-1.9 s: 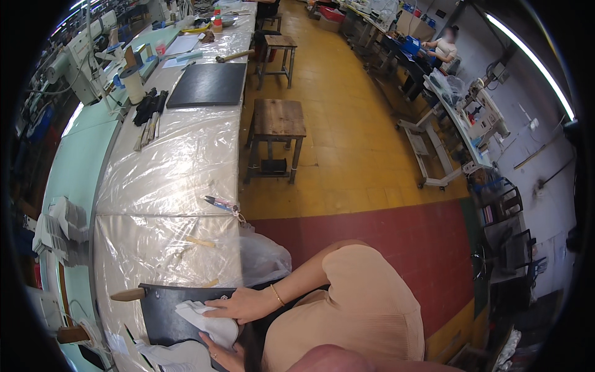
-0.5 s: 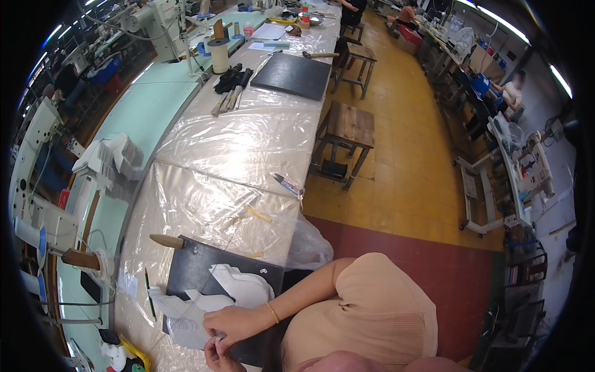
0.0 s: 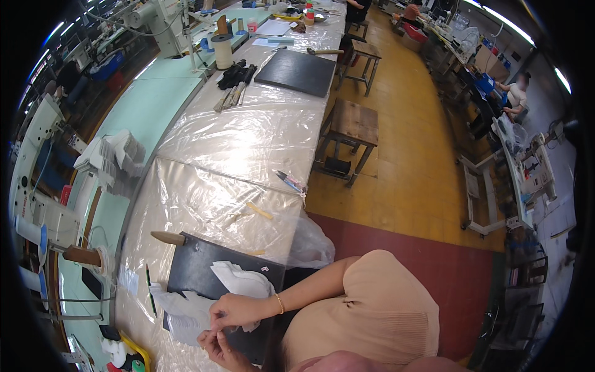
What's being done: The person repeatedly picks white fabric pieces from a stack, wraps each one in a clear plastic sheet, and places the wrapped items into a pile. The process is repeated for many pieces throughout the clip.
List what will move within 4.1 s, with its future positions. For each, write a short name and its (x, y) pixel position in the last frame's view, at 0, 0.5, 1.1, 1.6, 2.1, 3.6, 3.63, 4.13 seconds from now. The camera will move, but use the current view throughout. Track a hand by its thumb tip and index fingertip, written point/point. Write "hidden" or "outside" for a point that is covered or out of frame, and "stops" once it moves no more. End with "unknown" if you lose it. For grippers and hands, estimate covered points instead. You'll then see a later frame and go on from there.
white fabric piece: (201, 309) (210, 316) (248, 289) (238, 281) stops
white fabric piece: hidden hidden (195, 313) (198, 314) (206, 300) (200, 303) (199, 302) (193, 317)
left hand: (217, 333)/(209, 328) (220, 338)/(205, 331) (249, 317)/(242, 310) (213, 340)/(204, 345) (214, 341)/(215, 339) (227, 327)/(229, 327) (227, 326)/(229, 326) (232, 318)/(229, 316)
right hand: (215, 328)/(221, 325) (208, 313)/(214, 310) (250, 126)/(250, 134) (211, 207)/(215, 201) (225, 345)/(220, 327) (218, 307)/(222, 308) (220, 311)/(223, 311) (235, 311)/(228, 310)

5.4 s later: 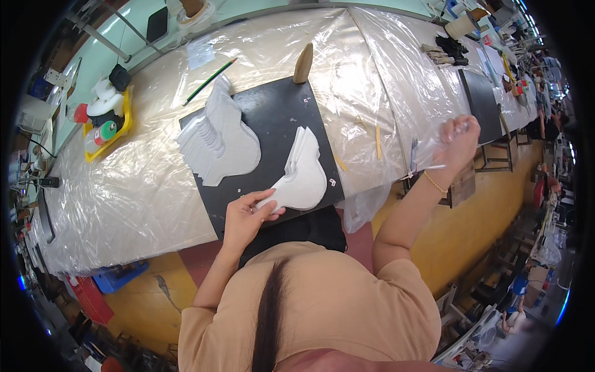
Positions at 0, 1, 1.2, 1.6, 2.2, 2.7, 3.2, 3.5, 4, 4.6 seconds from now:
white fabric piece: (304, 181) (303, 161) (303, 161) (303, 161) (303, 161) hidden hidden hidden hidden hidden
white fabric piece: (236, 141) (244, 155) (243, 154) (247, 157) (255, 163) (296, 180) (300, 155) stops
white fabric piece: hidden hidden hidden hidden hidden (236, 143) (236, 146) (257, 152) (249, 153) (260, 154)
bunch of clear plastic film: (437, 149) (266, 187) (263, 190) (278, 191) (298, 193) (432, 156) (350, 157) (267, 188) (274, 194) (278, 193)
left hand: (275, 200)/(276, 191) (212, 185)/(212, 187) (230, 188)/(235, 184) (256, 187)/(259, 183) (252, 197)/(245, 171) (276, 203)/(265, 181) (211, 186)/(204, 190) (232, 190)/(238, 188) (250, 189)/(254, 185) (260, 194)/(260, 190)
right hand: (470, 116)/(464, 113) (249, 190)/(250, 179) (248, 203)/(250, 184) (254, 204)/(267, 185) (301, 153)/(296, 160) (465, 119)/(453, 124) (330, 131)/(337, 125) (248, 197)/(255, 178) (251, 212)/(263, 184) (265, 190)/(269, 184)

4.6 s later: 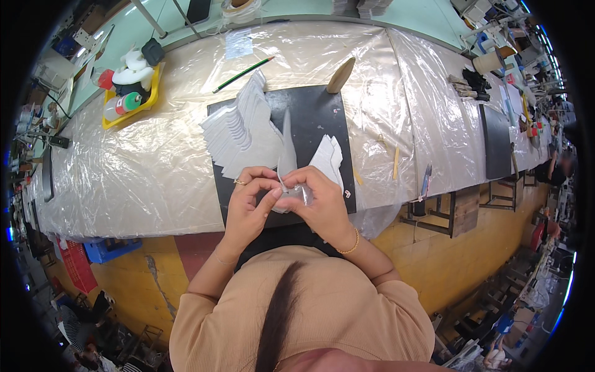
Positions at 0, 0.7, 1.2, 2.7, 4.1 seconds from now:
white fabric piece: (287, 153) (288, 157) (301, 165) (329, 160) hidden
white fabric piece: (260, 135) (260, 135) (260, 135) (281, 149) (326, 201)
bunch of clear plastic film: (298, 194) (303, 195) (306, 199) (296, 187) (394, 185)
left hand: (279, 193)/(279, 189) (284, 195)/(285, 191) (282, 196)/(276, 177) (251, 181)/(255, 177) (293, 217)/(301, 199)
right hand: (287, 189)/(291, 184) (285, 195)/(298, 187) (292, 190)/(296, 186) (275, 186)/(282, 173) (418, 135)/(403, 140)

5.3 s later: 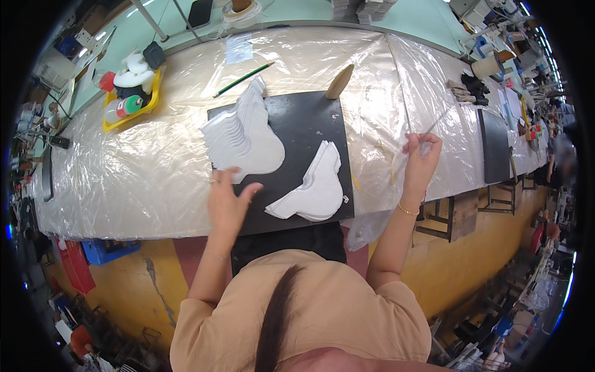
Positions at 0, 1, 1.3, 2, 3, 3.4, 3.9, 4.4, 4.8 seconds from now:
white fabric piece: (261, 143) (275, 156) (275, 157) (294, 167) (321, 190) (328, 158) stops
white fabric piece: hidden hidden hidden (259, 142) (259, 142) (257, 145) (279, 151) (278, 151) (284, 157)
bunch of clear plastic film: (424, 149) (294, 193) (297, 195) (321, 192) (405, 148) (413, 150) (296, 181) (311, 184) (313, 185)
left hand: (256, 186)/(236, 171) (273, 187)/(278, 183) (277, 188)/(280, 185) (274, 198)/(272, 176) (294, 209)/(291, 193) (234, 180)/(219, 173) (251, 181)/(255, 178) (283, 188)/(285, 186) (275, 188)/(268, 160)
right hand: (413, 132)/(415, 137) (268, 209)/(285, 182) (272, 205)/(288, 183) (334, 154)/(324, 166) (388, 134)/(396, 142) (397, 138)/(401, 140) (278, 185)/(282, 173) (289, 181)/(295, 176) (310, 163)/(309, 169)

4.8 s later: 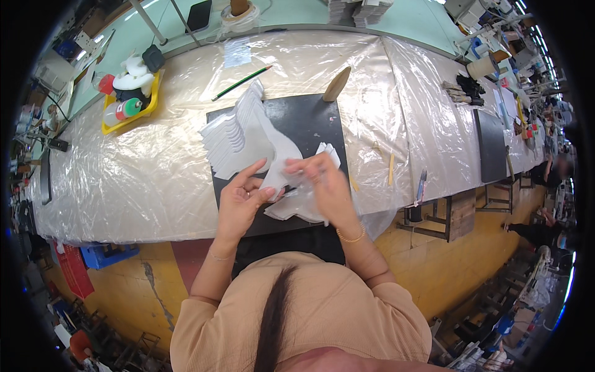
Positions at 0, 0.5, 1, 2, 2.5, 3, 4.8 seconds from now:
white fabric piece: (284, 158) (316, 192) (327, 162) (327, 162) (327, 162) hidden hidden
white fabric piece: (253, 138) (253, 138) (253, 145) (284, 155) (283, 152) (315, 192) (327, 158)
white fabric piece: hidden hidden hidden (254, 142) (254, 142) (254, 142) (289, 156)
bunch of clear plastic film: (311, 186) (444, 169) (408, 155) (301, 186) (300, 196) (415, 172) (307, 186)
left hand: (274, 189)/(267, 162) (290, 207)/(291, 192) (229, 177)/(216, 170) (281, 184)/(285, 181) (279, 192)/(269, 162) (293, 222)/(301, 200) (269, 185)/(271, 178)
right hand: (308, 164)/(307, 170) (476, 150)/(468, 150) (390, 144)/(402, 137) (281, 191)/(288, 176) (285, 187)/(288, 187) (456, 137)/(444, 140) (289, 179)/(288, 175)

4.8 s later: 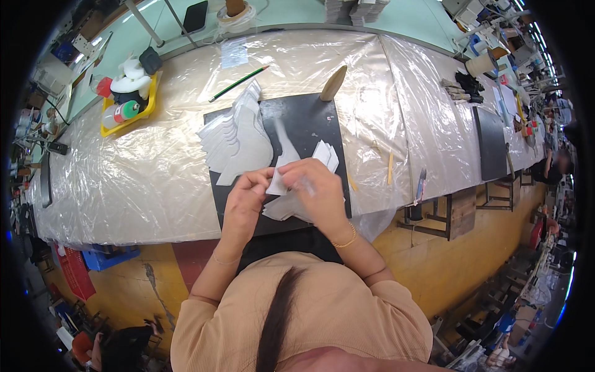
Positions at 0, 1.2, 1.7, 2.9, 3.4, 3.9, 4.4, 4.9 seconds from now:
white fabric piece: (286, 156) (314, 191) (314, 191) hidden hidden hidden hidden hidden
white fabric piece: (251, 146) (250, 149) (288, 151) (318, 193) (326, 157) stops
white fabric piece: hidden hidden (250, 139) (250, 139) (249, 144) (291, 151) (281, 164) (298, 154)
bunch of clear plastic film: (305, 186) (419, 157) (296, 183) (428, 173) (431, 161) (297, 179) (321, 187) (321, 186)
left hand: (267, 186)/(268, 179) (227, 185)/(216, 180) (264, 174)/(270, 170) (289, 213)/(294, 198) (218, 174)/(208, 170) (259, 175)/(260, 165) (291, 192)/(282, 170) (283, 193)/(265, 149)
right hand: (286, 180)/(285, 176) (396, 142)/(407, 143) (275, 189)/(286, 169) (472, 144)/(459, 149) (428, 135)/(428, 142) (280, 186)/(289, 166) (293, 185)/(297, 175) (316, 165)/(313, 172)

